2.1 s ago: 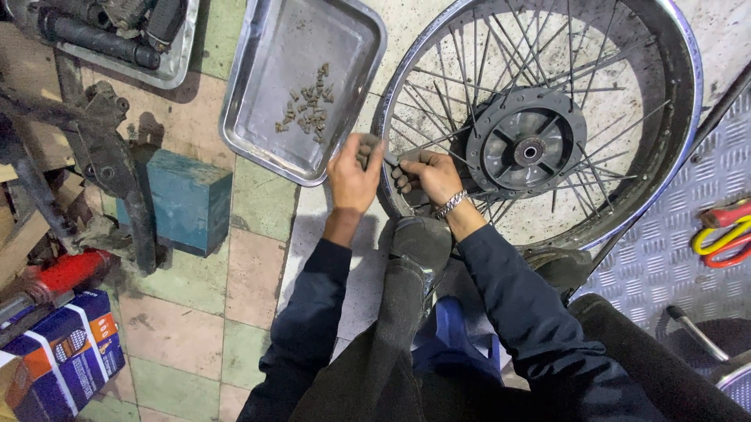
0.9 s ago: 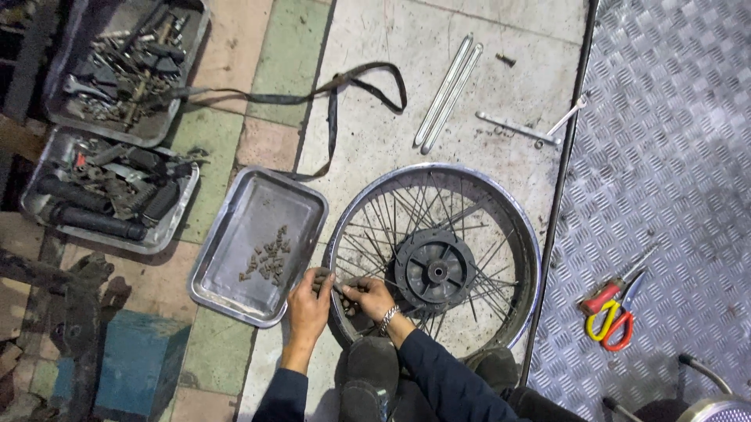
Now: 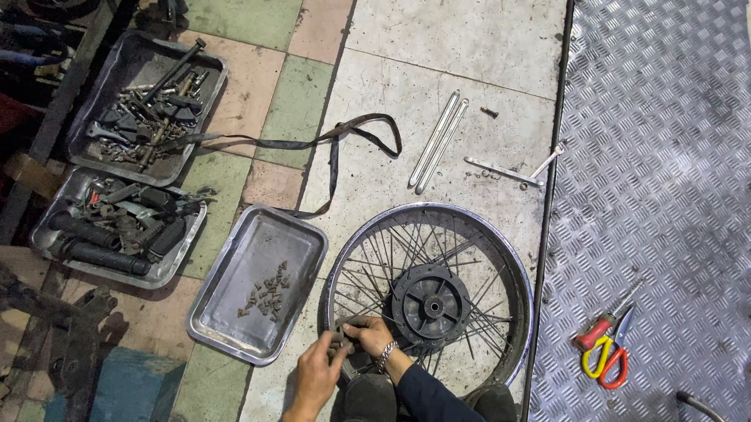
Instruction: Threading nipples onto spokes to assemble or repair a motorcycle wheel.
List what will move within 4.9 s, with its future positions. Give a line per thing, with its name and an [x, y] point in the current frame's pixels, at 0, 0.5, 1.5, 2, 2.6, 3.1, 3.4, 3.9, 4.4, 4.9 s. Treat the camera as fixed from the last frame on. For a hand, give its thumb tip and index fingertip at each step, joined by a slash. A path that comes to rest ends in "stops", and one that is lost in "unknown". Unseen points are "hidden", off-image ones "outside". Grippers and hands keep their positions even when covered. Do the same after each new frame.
small metal spoke wrench: [339, 338] [334, 331] [334, 353] [335, 361] [332, 355] [337, 360] [326, 345] [336, 364] [336, 363] [331, 349]
left hand: [349, 349]/[342, 340] [346, 346]/[339, 340] [338, 360]/[334, 353] [347, 374]/[342, 366] [330, 354]/[327, 349] [343, 375]/[340, 368] [326, 339]/[323, 336] [341, 369]/[336, 367] [346, 377]/[339, 371] [332, 349]/[329, 348]
right hand: [348, 329]/[343, 324] [337, 327]/[338, 323] [342, 349]/[341, 358] [343, 353]/[342, 358] [344, 360]/[345, 364] stops

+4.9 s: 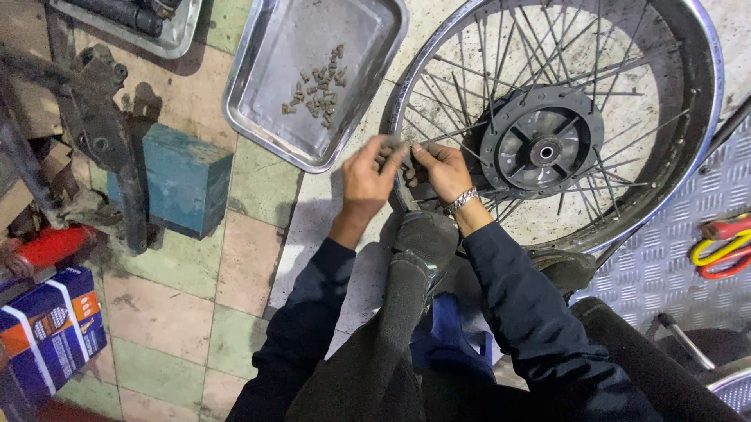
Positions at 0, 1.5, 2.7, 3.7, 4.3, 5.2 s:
small metal spoke wrench: [400, 148] [395, 144] [394, 140] [407, 166] [393, 149] [394, 145]
left hand: [402, 149]/[398, 146] [399, 129]/[393, 130] [397, 130]/[392, 125] [421, 183]/[409, 176] [392, 138]/[389, 136] [393, 135]/[389, 132]

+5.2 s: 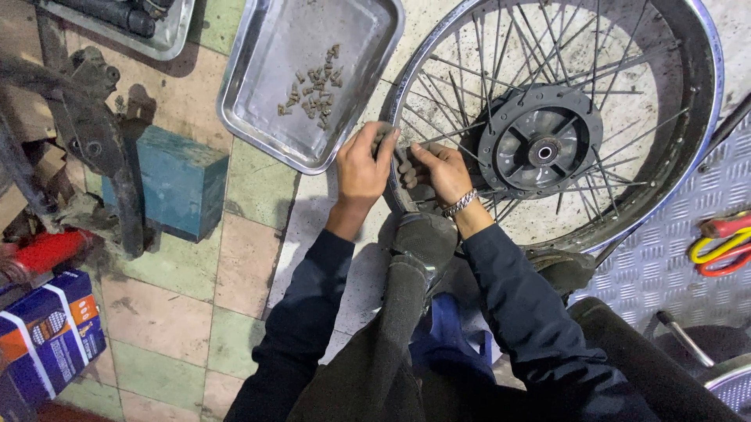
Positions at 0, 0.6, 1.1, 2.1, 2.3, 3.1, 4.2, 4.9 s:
small metal spoke wrench: [395, 143] [408, 163] [404, 148] [398, 137] [405, 149] [403, 143] [409, 163] [400, 140]
left hand: [394, 133]/[391, 130] [419, 185]/[415, 176] [397, 141]/[396, 136] [400, 124]/[395, 116] [408, 152]/[403, 146] [396, 135]/[396, 130] [418, 170]/[412, 162] [397, 130]/[393, 122]

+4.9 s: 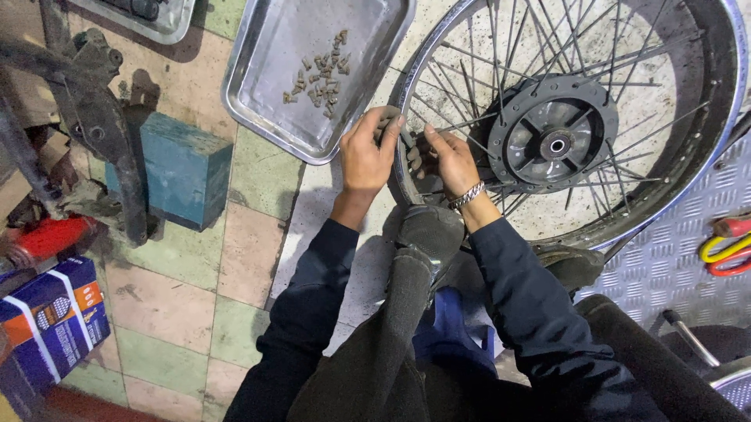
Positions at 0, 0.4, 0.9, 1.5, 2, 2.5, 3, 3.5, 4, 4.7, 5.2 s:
small metal spoke wrench: [402, 132] [409, 157] [410, 156] [407, 158] [409, 146] [413, 157] [408, 140] [410, 160] stops
left hand: [399, 122]/[395, 114] [421, 176]/[413, 167] [412, 165]/[407, 157] [415, 168]/[408, 161] [406, 150]/[401, 144] [424, 178]/[419, 169] [403, 143]/[400, 137] [416, 177]/[409, 168] [416, 176]/[415, 166] [420, 176]/[415, 169] [422, 180]/[419, 170]

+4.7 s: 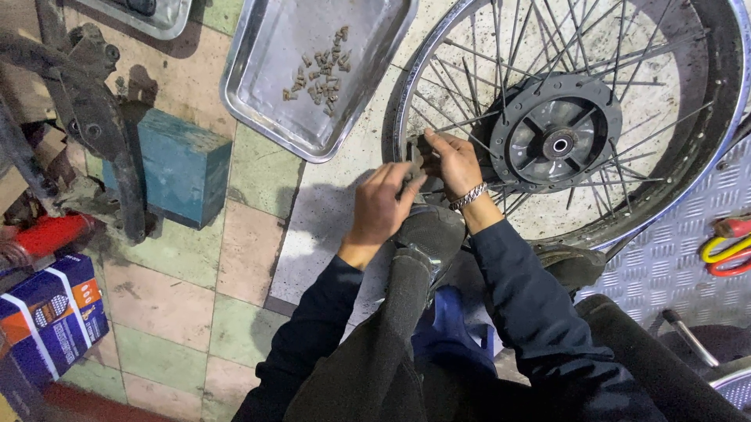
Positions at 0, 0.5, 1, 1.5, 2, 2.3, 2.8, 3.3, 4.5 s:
small metal spoke wrench: [411, 158] [412, 157] [403, 133] [412, 158] [411, 143] [410, 138] [413, 154] [412, 150] [403, 138]
left hand: [422, 175]/[417, 168] [424, 179]/[421, 169] [402, 122]/[401, 113] [423, 182]/[421, 171] [408, 148]/[412, 139] [407, 137]/[411, 127] [421, 178]/[422, 170] [410, 156]/[411, 149] [399, 132]/[398, 124]

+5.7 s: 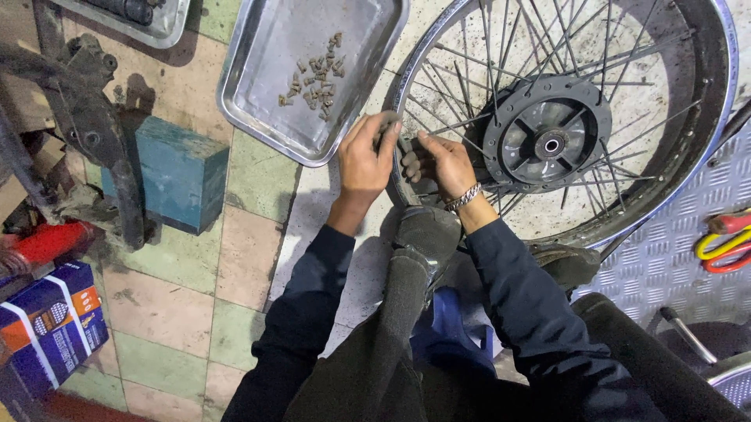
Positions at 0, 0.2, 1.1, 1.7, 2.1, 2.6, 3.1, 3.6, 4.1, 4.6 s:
small metal spoke wrench: [398, 136] [409, 154] [405, 149] [403, 141] [408, 156] [410, 157] [400, 136] [409, 156] [402, 136] [408, 158]
left hand: [398, 125]/[398, 118] [412, 159]/[411, 150] [404, 154]/[402, 145] [401, 147]/[400, 141] [416, 169]/[415, 161] [421, 180]/[419, 172] [395, 123]/[398, 116] [418, 178]/[418, 169] [391, 126]/[394, 117] [419, 180]/[416, 169]

